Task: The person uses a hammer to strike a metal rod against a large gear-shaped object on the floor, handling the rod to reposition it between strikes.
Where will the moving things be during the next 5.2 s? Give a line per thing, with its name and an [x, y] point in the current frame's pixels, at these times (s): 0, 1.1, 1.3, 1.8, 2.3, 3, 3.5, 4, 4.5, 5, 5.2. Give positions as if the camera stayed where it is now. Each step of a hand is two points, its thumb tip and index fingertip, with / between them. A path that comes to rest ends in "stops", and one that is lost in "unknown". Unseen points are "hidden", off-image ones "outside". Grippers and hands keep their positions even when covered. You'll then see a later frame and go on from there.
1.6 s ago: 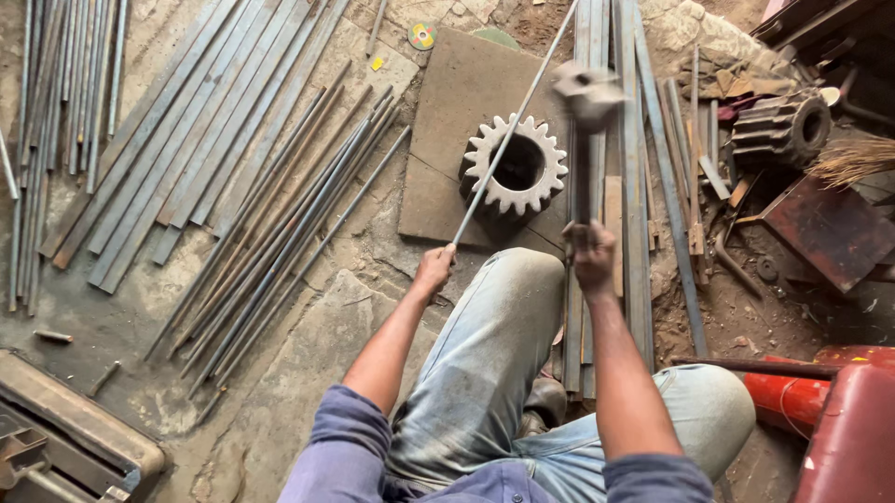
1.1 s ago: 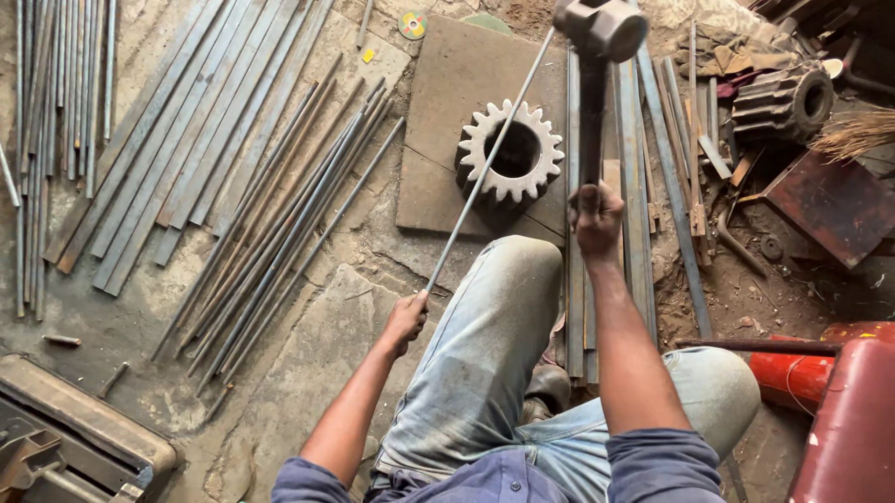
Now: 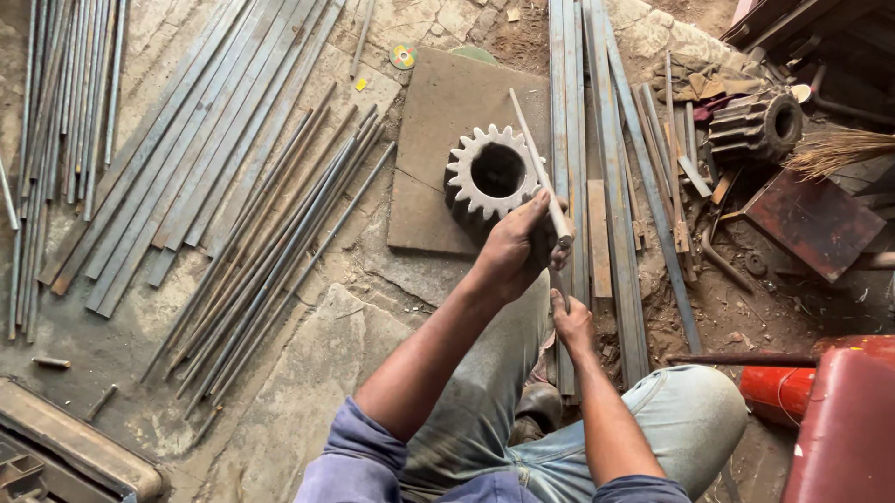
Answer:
steel hammer with dark handle: [551, 251] [520, 179] [536, 134] [526, 180] [530, 237] [530, 232] [528, 231] [523, 231] [532, 238] [537, 249] [534, 248]
thin round metal rod: [536, 159] [459, 215] [447, 221] [431, 247] [485, 89] [457, 203] [460, 194] [505, 173] [519, 160] [541, 131] [545, 130]
left hand: [540, 193]/[562, 207] [401, 314]/[402, 321] [385, 332]/[385, 336] [368, 355]/[367, 355] [410, 270]/[419, 270] [410, 301]/[407, 326] [436, 267]/[439, 272] [485, 250]/[500, 228] [501, 225]/[524, 215] [541, 182]/[567, 186] [546, 167]/[570, 189]
right hand: [554, 290]/[557, 305] [540, 228]/[540, 249] [545, 213]/[540, 233] [535, 237]/[542, 260] [543, 291]/[549, 297] [541, 291]/[545, 303] [540, 292]/[543, 301] [534, 294]/[539, 300] [539, 291]/[539, 305] [539, 299]/[543, 309] [540, 302]/[543, 311]

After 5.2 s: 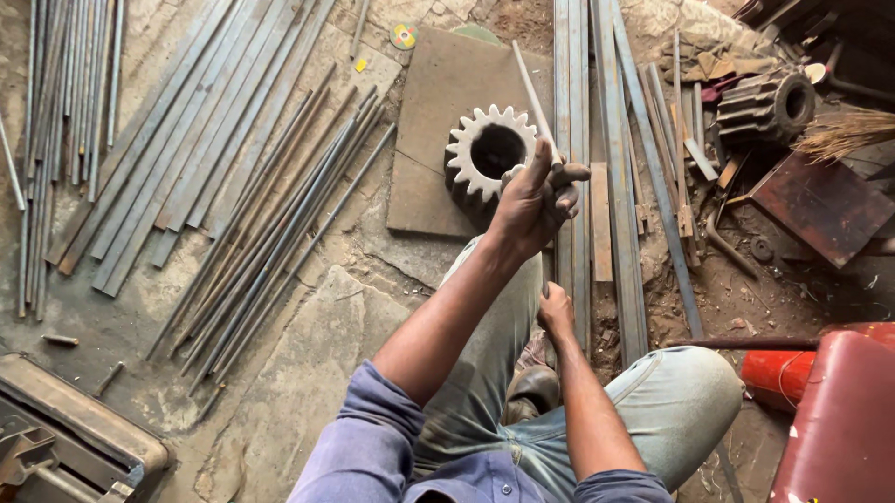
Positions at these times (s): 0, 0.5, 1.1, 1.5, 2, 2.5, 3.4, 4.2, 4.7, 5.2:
steel hammer with dark handle: [531, 231] [536, 235] [595, 147] [513, 174] [549, 228] [547, 247] [583, 190] [537, 135] [553, 208] [540, 224]
thin round metal rod: [534, 103] [534, 108] [475, 163] [455, 199] [461, 191] [533, 138] [478, 160] [494, 137] [488, 180] [516, 161]
left hand: [535, 141]/[559, 163] [532, 144]/[552, 175] [411, 284]/[413, 298] [392, 333]/[395, 347] [434, 277]/[432, 290] [536, 192]/[563, 203] [430, 270]/[433, 285] [445, 249]/[446, 266] [421, 301]/[428, 315] [498, 214]/[518, 240]
right hand: [537, 284]/[540, 294] [537, 285]/[541, 293] [588, 238]/[575, 250] [529, 238]/[535, 242] [550, 291]/[565, 287] [547, 296]/[559, 291] [570, 263]/[572, 274] [561, 210]/[558, 228] [556, 266]/[555, 272] [551, 281]/[553, 292]

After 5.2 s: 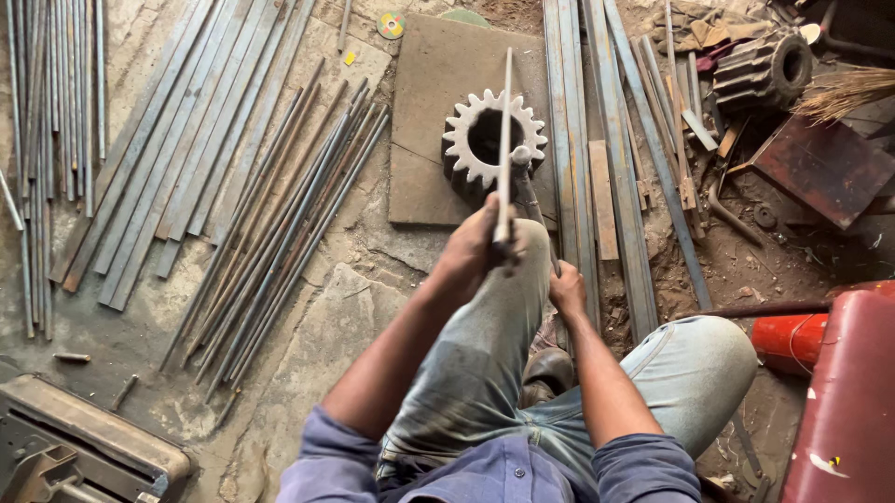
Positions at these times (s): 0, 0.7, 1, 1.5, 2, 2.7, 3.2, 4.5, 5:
steel hammer with dark handle: [533, 207] [539, 218] [542, 211] [557, 128] [562, 94] [546, 177] [552, 194] stops
thin round metal rod: [505, 142] [538, 110] [505, 145] [468, 159] [444, 207] [429, 229] hidden hidden hidden
thin round metal rod: [313, 246] [313, 246] [313, 246] [313, 246] [313, 246] [313, 246] [313, 246] [315, 247] [329, 262]
left hand: [490, 198]/[511, 223] [544, 164]/[573, 172] [486, 177]/[518, 191] [409, 278]/[410, 298] [382, 331]/[379, 351] [382, 349]/[377, 373] [203, 203]/[129, 193] [304, 297]/[280, 290] [317, 316]/[301, 314]
right hand: [547, 264]/[550, 275] [548, 269]/[549, 275] [556, 266]/[555, 285] [563, 212]/[554, 223] [571, 182]/[557, 204] [542, 235]/[554, 231] [548, 251]/[566, 252] stops

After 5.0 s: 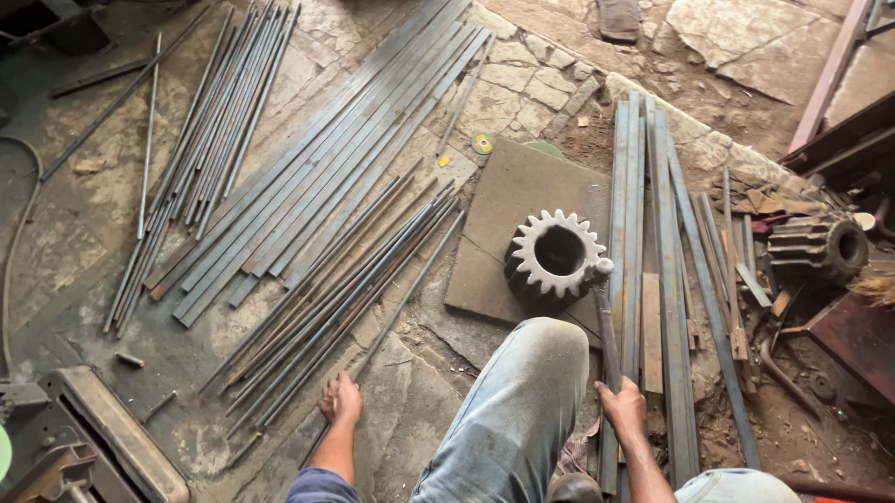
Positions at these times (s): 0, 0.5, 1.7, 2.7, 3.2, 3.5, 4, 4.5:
steel hammer with dark handle: [606, 319] [603, 315] [592, 310] [600, 340] [646, 296] [762, 274] [639, 241] [597, 284]
thin round metal rod: [386, 331] [428, 316] [546, 246] [637, 228] [562, 233] [576, 224] [578, 224] [568, 226]
left hand: [359, 380]/[345, 374] [407, 396]/[389, 412] [483, 314]/[481, 310] [629, 255]/[652, 281] [493, 330]/[493, 347] [517, 307]/[514, 327] [520, 304]/[514, 321] [499, 325]/[496, 332]
right hand: [594, 379]/[612, 377] [589, 375]/[609, 378] [584, 371]/[604, 370] [589, 390]/[604, 392] [641, 371]/[627, 381] [694, 365]/[663, 356] [638, 323]/[625, 330] [597, 345]/[611, 342]

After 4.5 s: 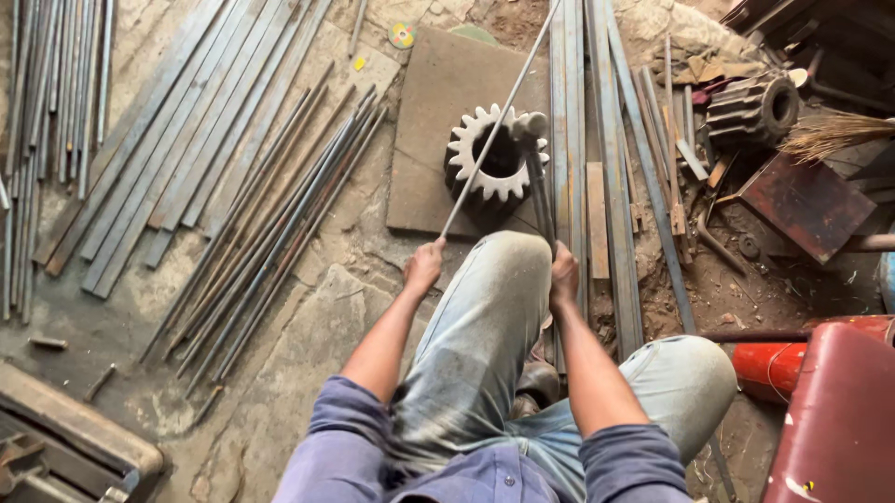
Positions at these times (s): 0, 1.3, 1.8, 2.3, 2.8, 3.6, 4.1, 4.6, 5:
steel hammer with dark handle: [537, 179] [525, 221] [592, 140] [549, 131] [548, 129] [522, 192] stops
thin round metal rod: [501, 119] [503, 162] [479, 158] [459, 196] [442, 228] [430, 213] [381, 45] [440, 199] [483, 173]
left hand: [442, 238]/[441, 245] [487, 186]/[509, 199] [415, 267]/[416, 283] [391, 317]/[390, 332] [377, 339]/[377, 357] [372, 322]/[363, 349] [376, 155]/[414, 177] [383, 305]/[380, 317] [475, 212]/[475, 229]
right hand: [541, 242]/[554, 236] [537, 281]/[532, 293] [585, 235]/[564, 239] [560, 217]/[548, 237] [559, 201]/[548, 228] [530, 248]/[547, 247] [528, 253]/[525, 257] [517, 263]/[518, 267] [520, 267]/[509, 268]

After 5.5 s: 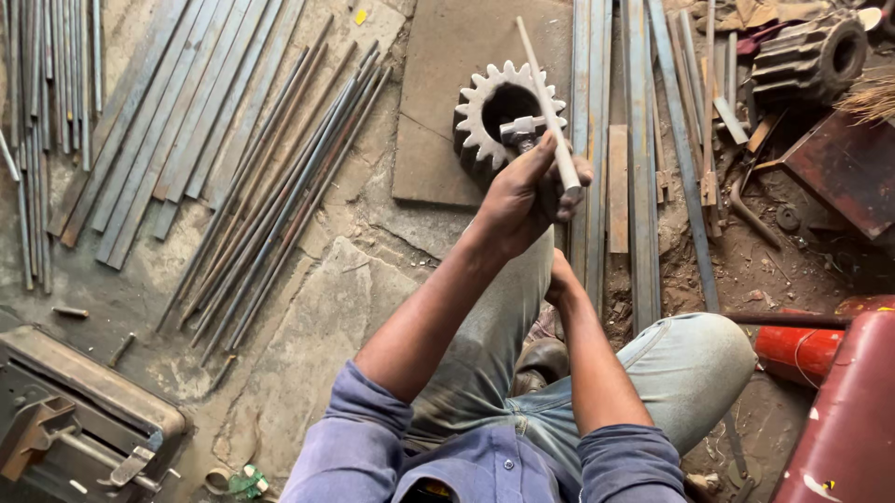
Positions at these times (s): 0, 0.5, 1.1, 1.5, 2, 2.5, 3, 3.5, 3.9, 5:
steel hammer with dark handle: [534, 175] [549, 181] [603, 89] [556, 57] [541, 115] [553, 173] [559, 202] [564, 212] [556, 192] [553, 243]
thin round metal rod: [545, 101] [524, 109] [469, 163] [444, 197] [444, 204] [465, 141] [536, 84] [522, 84] [453, 155] [484, 118]
left hand: [543, 134]/[566, 153] [512, 142]/[545, 160] [399, 282]/[397, 301] [377, 317]/[376, 333] [373, 322]/[370, 340] [443, 228]/[440, 240] [540, 135]/[555, 161] [521, 144]/[549, 157] [421, 250]/[411, 274] [426, 219]/[424, 227]
right hand: [532, 247]/[520, 249] [543, 246]/[533, 250] [592, 185]/[578, 187] [574, 155]/[557, 176] [538, 179]/[552, 190] [551, 247]/[569, 241] [549, 251]/[566, 242] [557, 261]/[572, 246] [547, 251]/[573, 230] [571, 246]/[575, 228]

